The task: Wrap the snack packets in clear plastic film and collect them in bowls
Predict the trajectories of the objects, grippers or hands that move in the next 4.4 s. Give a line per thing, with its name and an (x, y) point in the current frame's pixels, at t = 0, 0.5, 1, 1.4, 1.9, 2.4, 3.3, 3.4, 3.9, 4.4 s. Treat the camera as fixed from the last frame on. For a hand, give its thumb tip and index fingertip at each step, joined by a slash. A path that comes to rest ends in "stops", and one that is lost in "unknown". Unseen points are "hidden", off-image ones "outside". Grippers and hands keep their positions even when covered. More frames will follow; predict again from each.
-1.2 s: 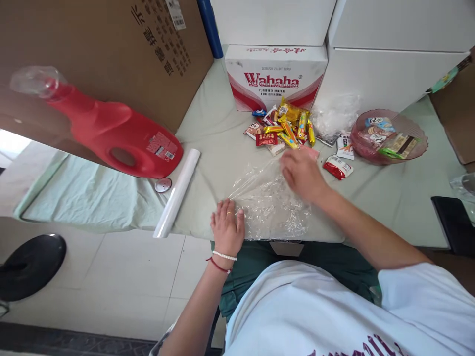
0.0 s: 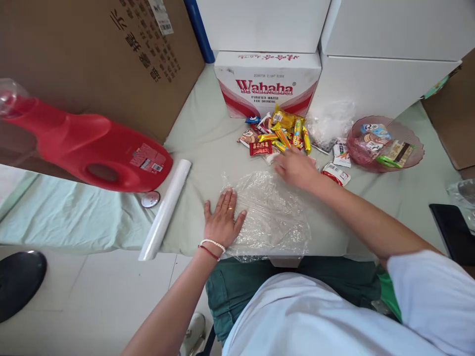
brown snack packet: (247, 138) (237, 112) (294, 217) (285, 212) (268, 210) stops
left hand: (243, 211)/(236, 191) (246, 210)/(238, 192) (243, 215)/(238, 199) (243, 214)/(233, 196) (245, 215)/(233, 197) (231, 222)/(230, 203) (254, 262)/(259, 240) (251, 252)/(251, 230) (225, 216)/(226, 221) (244, 232)/(249, 220)
right hand: (273, 166)/(274, 166) (244, 117)/(241, 112) (292, 216)/(282, 210) (285, 208)/(275, 204) (270, 218)/(260, 205) (279, 235)/(270, 219) (300, 241)/(291, 242) (301, 240)/(292, 240) (286, 187)/(286, 188) (263, 183)/(261, 178)

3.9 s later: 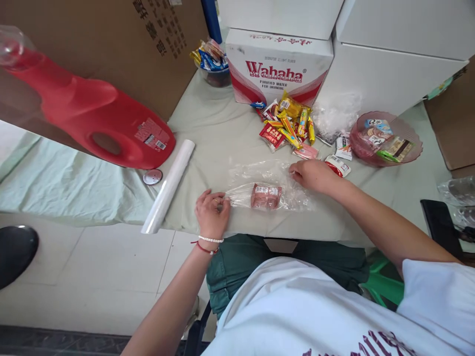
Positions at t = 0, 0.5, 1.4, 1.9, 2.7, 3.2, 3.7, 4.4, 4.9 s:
clear plastic film sheet: (267, 188) (264, 189) (264, 196) (280, 198) (272, 186) (320, 177) (385, 133) (409, 130) (409, 130)
brown snack packet: (266, 197) (266, 195) (260, 197) (265, 193) (268, 187) (317, 178) (385, 133) (409, 130) (409, 130)
clear plastic film sheet: hidden hidden hidden hidden hidden hidden hidden (362, 134) (298, 209)
left hand: (227, 198)/(228, 203) (246, 212)/(252, 201) (245, 193)/(240, 196) (274, 211)/(276, 194) (249, 230)/(257, 219) (236, 219)/(242, 213) (240, 215)/(245, 209) (241, 222)/(242, 219) (299, 216)/(291, 188)
right hand: (289, 173)/(288, 176) (266, 170)/(264, 165) (267, 210)/(251, 208) (296, 203)/(296, 196) (239, 200)/(247, 191) (328, 175)/(326, 164) (399, 122)/(403, 127) (364, 139)/(364, 136) (305, 210)/(304, 211)

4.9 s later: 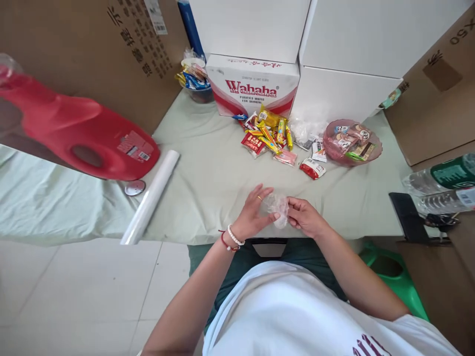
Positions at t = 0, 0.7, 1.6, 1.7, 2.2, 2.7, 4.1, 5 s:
clear plastic film sheet: (277, 208) (267, 213) (262, 204) (257, 203) (262, 207) (265, 200) (265, 204) (265, 204)
white and maroon snack packet: (251, 121) (251, 121) (251, 121) (251, 121) (251, 121) (251, 121) (251, 123) (253, 201)
left hand: (277, 214)/(270, 189) (255, 200)/(255, 205) (242, 193)/(247, 211) (234, 192)/(238, 209) (252, 209)/(263, 204) (252, 200)/(252, 186) (240, 201)/(235, 185) (240, 200)/(231, 185)
right hand: (282, 207)/(283, 209) (283, 206)/(279, 202) (269, 216)/(260, 211) (275, 212)/(266, 213) (287, 208)/(277, 212) (301, 200)/(290, 200) (251, 119)/(255, 114) (261, 206)/(252, 191)

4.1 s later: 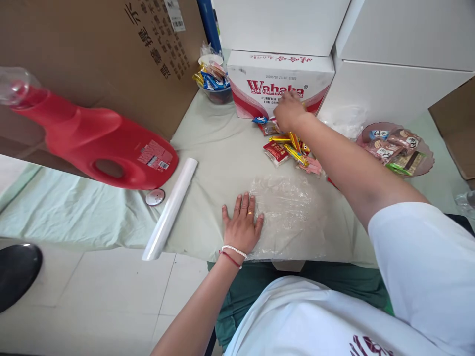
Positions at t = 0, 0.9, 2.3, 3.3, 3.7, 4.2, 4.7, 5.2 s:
clear plastic film sheet: (288, 216) (288, 216) (276, 218) (267, 216) (273, 217) (278, 214) (273, 203) (272, 207)
white and maroon snack packet: (272, 127) (277, 219) (282, 213) (275, 211) (274, 221) (278, 219) stops
left hand: (261, 215)/(255, 196) (261, 214)/(251, 196) (238, 216)/(237, 199) (248, 203)/(242, 203) (241, 212)/(240, 198) (244, 245)/(256, 224) (226, 208)/(223, 207) (275, 242)/(285, 224)
right hand: (272, 122)/(277, 116) (285, 223)/(274, 205) (308, 240)/(298, 240) (281, 219)/(276, 204) (281, 225)/(273, 210) (310, 265)/(304, 242) (313, 201)/(308, 197) (276, 189)/(272, 175)

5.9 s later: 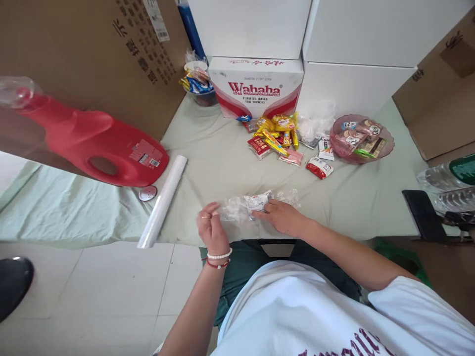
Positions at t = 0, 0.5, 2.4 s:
clear plastic film sheet: (252, 207) (268, 197) hidden
left hand: (218, 213)/(224, 205) (265, 204)/(266, 205) (236, 213)/(237, 209)
right hand: (269, 216)/(252, 214) (268, 228)/(260, 222) unknown

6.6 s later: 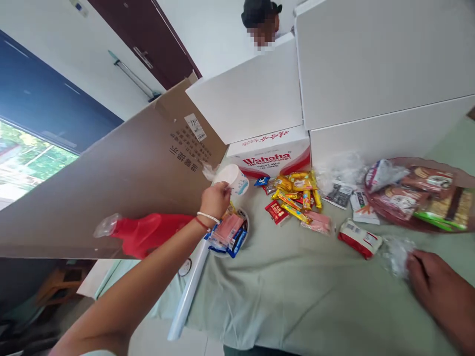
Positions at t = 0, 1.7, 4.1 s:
white paper bowl: (232, 182) (312, 283) hidden
left hand: (228, 190)/(229, 190) (299, 319)/(302, 296) unknown

